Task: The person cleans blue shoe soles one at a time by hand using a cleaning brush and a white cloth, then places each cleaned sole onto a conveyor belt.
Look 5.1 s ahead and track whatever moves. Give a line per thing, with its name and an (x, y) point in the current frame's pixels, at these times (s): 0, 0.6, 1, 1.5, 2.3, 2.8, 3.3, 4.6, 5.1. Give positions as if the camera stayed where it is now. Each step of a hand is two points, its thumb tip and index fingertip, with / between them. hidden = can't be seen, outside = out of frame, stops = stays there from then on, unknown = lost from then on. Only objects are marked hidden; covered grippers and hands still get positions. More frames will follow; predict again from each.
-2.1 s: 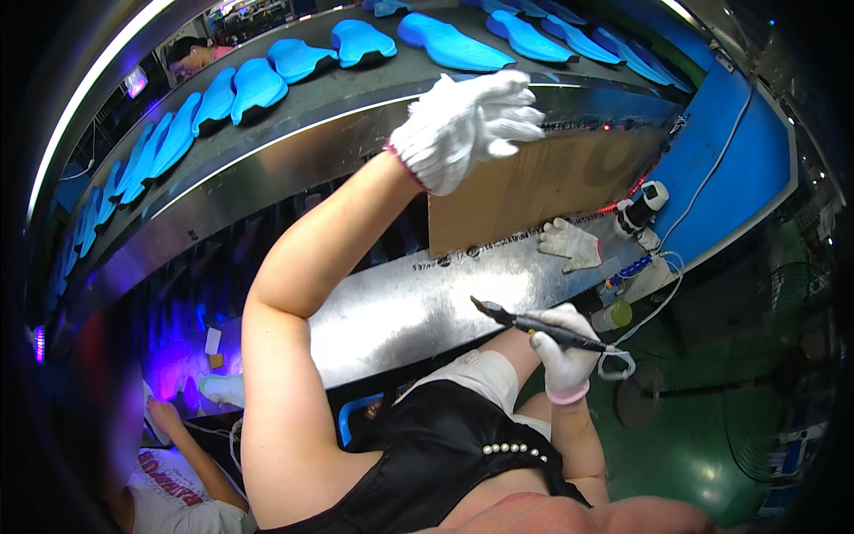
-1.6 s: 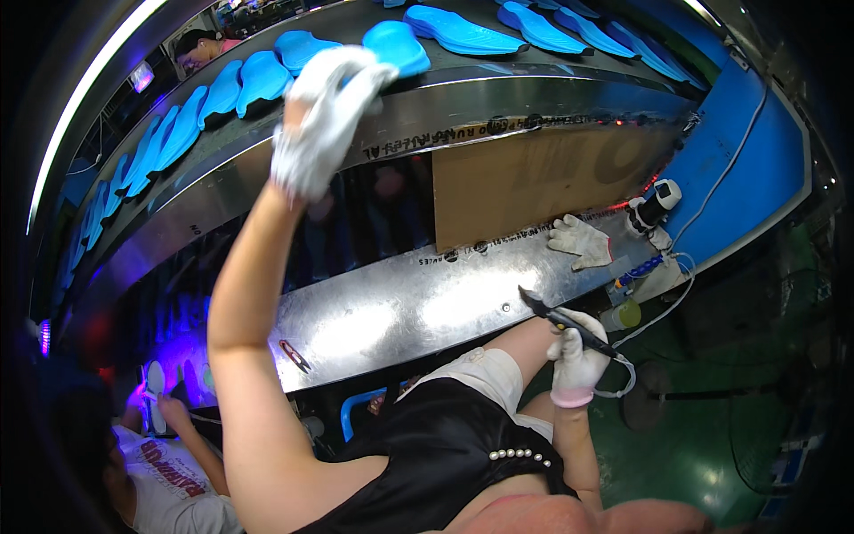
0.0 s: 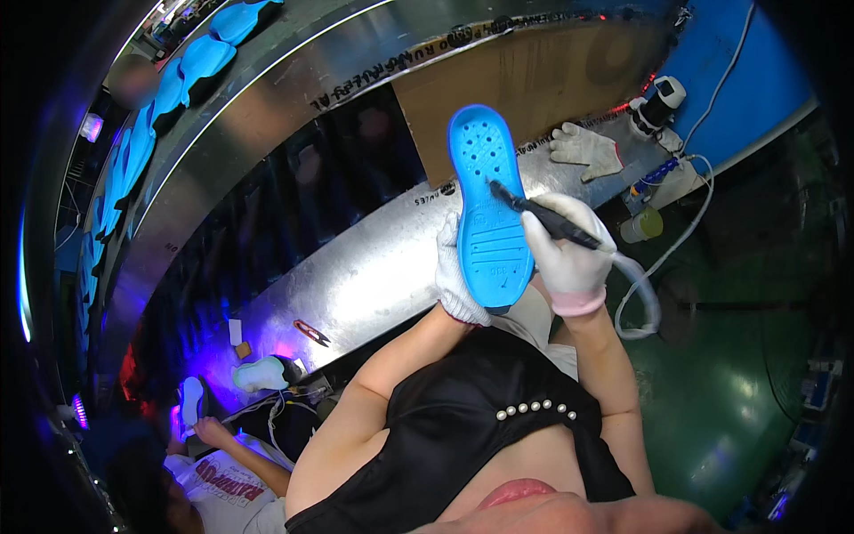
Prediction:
black cleaning brush with hose: (544, 216) (502, 266) (499, 304) (493, 321) (558, 263) (558, 252) (546, 257) (565, 255) (530, 260)
blue shoe sole: (490, 207) (466, 189) (499, 219) (502, 238) (487, 204) outside stops
blue shoe sole: (225, 30) (225, 30) (225, 30) (225, 30) (225, 30) (225, 30) (267, 4) (462, 236) (483, 222)
left hand: (444, 215)/(493, 203) (413, 189)/(490, 180) (449, 189)/(502, 204) (470, 204)/(491, 210) (456, 167)/(484, 203) outside (294, 13)/(284, 16) (427, 236)/(481, 243) (438, 225)/(494, 216)
right hand: (515, 232)/(521, 217) (489, 284)/(490, 265) (476, 308)/(472, 293) (485, 321)/(476, 300) (540, 277)/(532, 262) (548, 272)/(559, 245) (539, 270)/(543, 248) (573, 256)/(572, 247) (511, 255)/(519, 239)

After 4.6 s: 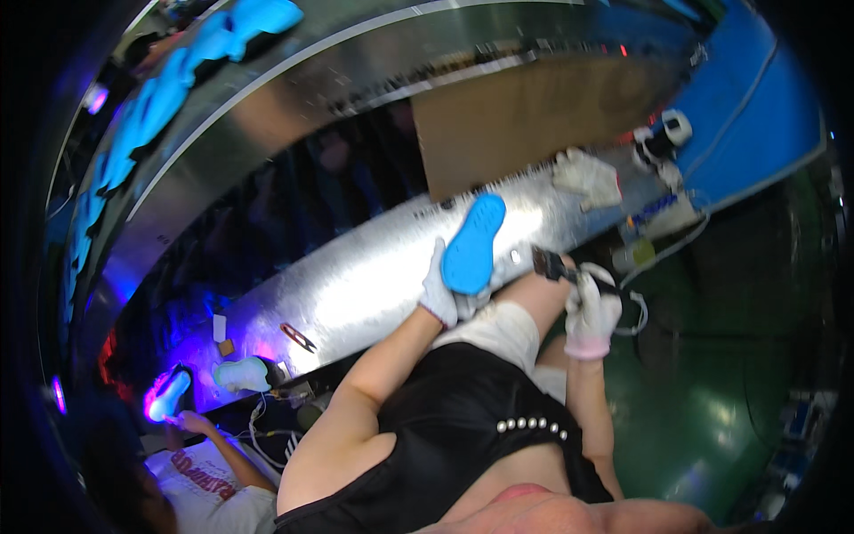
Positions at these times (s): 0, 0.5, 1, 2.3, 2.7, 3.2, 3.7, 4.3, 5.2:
black cleaning brush with hose: (574, 274) (545, 277) (502, 316) (513, 345) (536, 326) (548, 329) (585, 289) (570, 292) (505, 271)
blue shoe sole: (472, 244) (501, 234) (497, 230) (509, 262) (497, 248) (478, 225) outside stops
left hand: (435, 239)/(488, 252) (452, 231)/(509, 228) (443, 228)/(517, 229) (492, 233)/(521, 210) (475, 231)/(504, 191) (443, 155)/(493, 192) (604, 30)/(595, 26) (547, 4)/outside (288, 46)/(282, 35)
right hand: (582, 276)/(580, 267) (527, 270)/(538, 256) (502, 314)/(507, 298) (520, 342)/(504, 326) (533, 331)/(522, 319) (541, 330)/(544, 314) (569, 297)/(580, 277) (557, 300)/(566, 282) (506, 275)/(503, 261)

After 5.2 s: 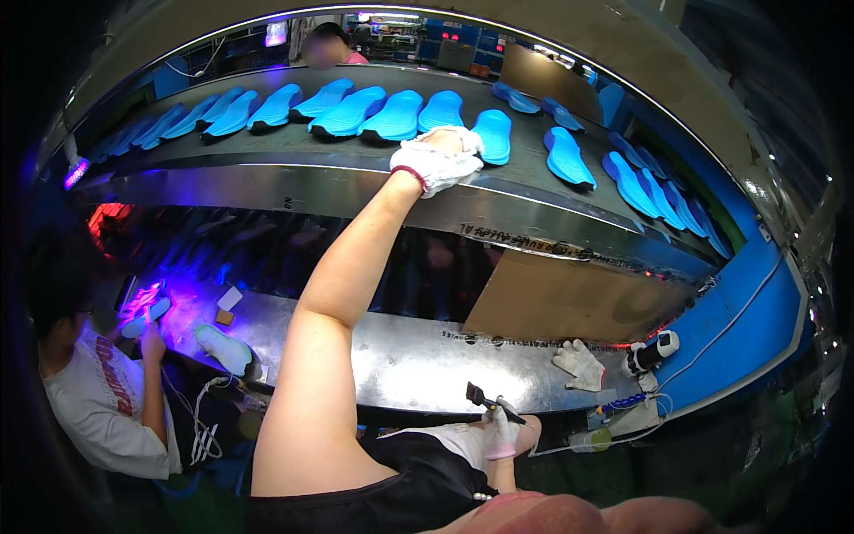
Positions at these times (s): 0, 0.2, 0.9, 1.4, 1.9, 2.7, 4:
black cleaning brush with hose: (495, 406) (485, 409) (486, 410) (486, 412) (482, 411) (533, 422) (489, 401)
blue shoe sole: (492, 136) (492, 136) (492, 136) (492, 136) (492, 136) (497, 270) (500, 369)
left hand: (476, 165)/(473, 153) (478, 167)/(473, 153) (475, 165)/(471, 161) (476, 168)/(475, 165) (474, 166)/(475, 163) (460, 362)/(472, 355) (478, 363)/(510, 376)
right hand: (496, 408)/(497, 399) (485, 411)/(486, 402) (485, 412)/(486, 404) (484, 416)/(485, 407) (480, 412)/(481, 405) (530, 420)/(535, 414) (493, 402)/(504, 391)

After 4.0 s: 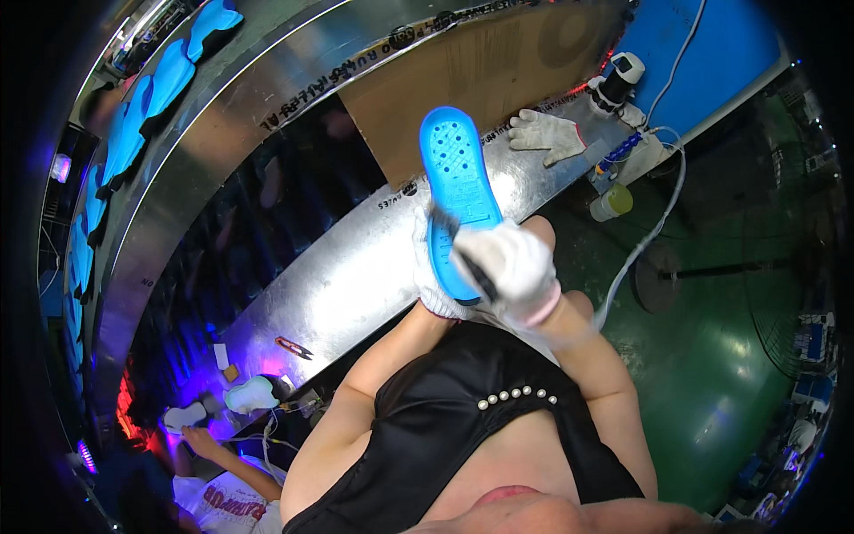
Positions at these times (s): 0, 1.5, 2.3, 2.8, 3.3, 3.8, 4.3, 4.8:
black cleaning brush with hose: (464, 256) (492, 271) (560, 276) (543, 245) (560, 225) (520, 244) (485, 248) (439, 294)
blue shoe sole: (460, 200) (481, 206) (343, 29) outside stops
blue shoe sole: (213, 24) (213, 24) (213, 24) (240, 9) (427, 225) (436, 217) (436, 201) (437, 197)
left hand: (433, 211)/(477, 201) (448, 189)/(467, 170) (229, 36)/outside (257, 17)/(240, 22) (441, 294)/(430, 288) (395, 225)/(455, 226) (380, 234)/(450, 210) (382, 234)/(445, 206)
right hand: (472, 253)/(473, 236) (496, 280)/(483, 264) (537, 300)/(557, 270) (537, 254)/(541, 232) (557, 232)/(559, 219) (525, 241)/(522, 235) (461, 252)/(461, 231) (451, 286)/(447, 273)

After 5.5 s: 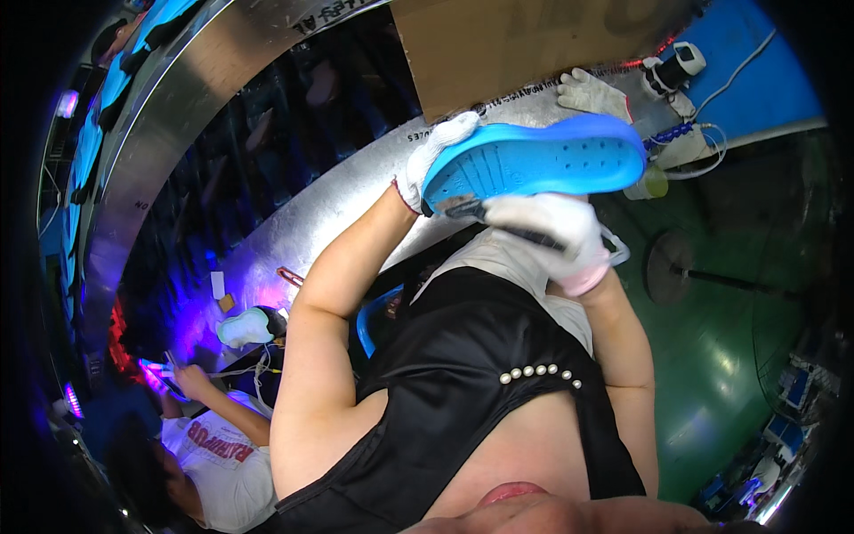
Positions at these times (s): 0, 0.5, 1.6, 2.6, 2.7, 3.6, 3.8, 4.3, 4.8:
black cleaning brush with hose: (504, 224) (533, 224) (623, 196) (593, 203) (594, 203) (601, 195) (576, 190) (521, 166) (513, 183)
blue shoe sole: (531, 163) (523, 157) outside outside outside hidden hidden hidden hidden
blue shoe sole: outside outside outside outside outside (474, 181) (493, 179) (473, 170) (487, 167)
left hand: (462, 107)/(519, 137) (488, 101)/(504, 122) outside unknown
right hand: (498, 245)/(490, 227) (530, 245)/(517, 226) (612, 213)/(629, 184) (586, 212)/(592, 196) (583, 212)/(589, 195) (609, 193)/(606, 187) (585, 190)/(579, 186) (514, 165)/(515, 163) (507, 194)/(513, 184)

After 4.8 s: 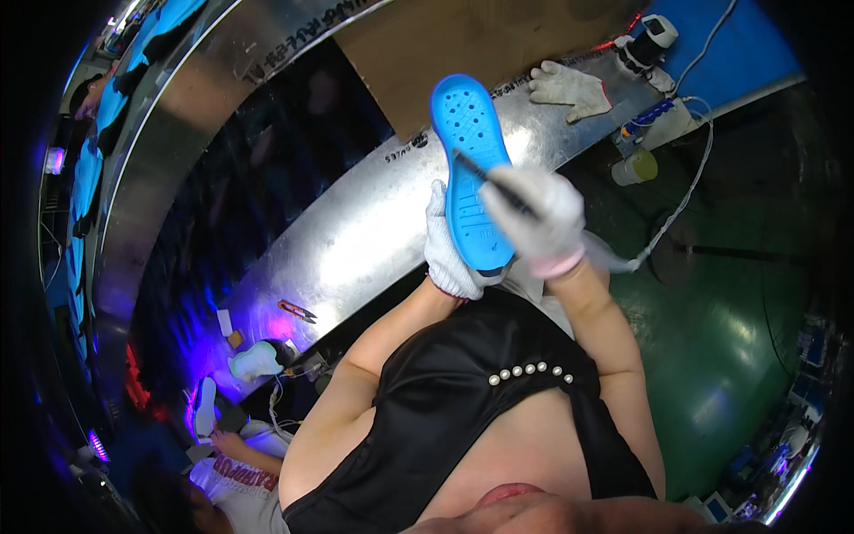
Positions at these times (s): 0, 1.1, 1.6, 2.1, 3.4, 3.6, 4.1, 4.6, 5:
black cleaning brush with hose: (496, 187) (494, 238) (515, 243) (533, 234) (589, 181) (585, 170) (548, 196) (522, 176) (459, 270)
blue shoe sole: (474, 174) (499, 159) (498, 177) (473, 159) hidden hidden hidden hidden hidden
blue shoe sole: hidden hidden hidden hidden (268, 66) (430, 181) (452, 177) (473, 169) (464, 155)
left hand: (429, 185)/(487, 173) (422, 129)/(483, 141) (465, 139)/(500, 153) (432, 146)/(461, 123) (345, 206)/(337, 187) (444, 257)/(437, 248) (407, 186)/(470, 184) (413, 186)/(470, 163) (424, 190)/(476, 164)
right hand: (491, 199)/(496, 187) (491, 265)/(485, 242) (509, 263)/(494, 247) (532, 244)/(519, 228) (578, 184)/(580, 169) (588, 169)/(586, 161) (554, 187)/(549, 184) (488, 200)/(496, 185) (469, 246)/(463, 232)

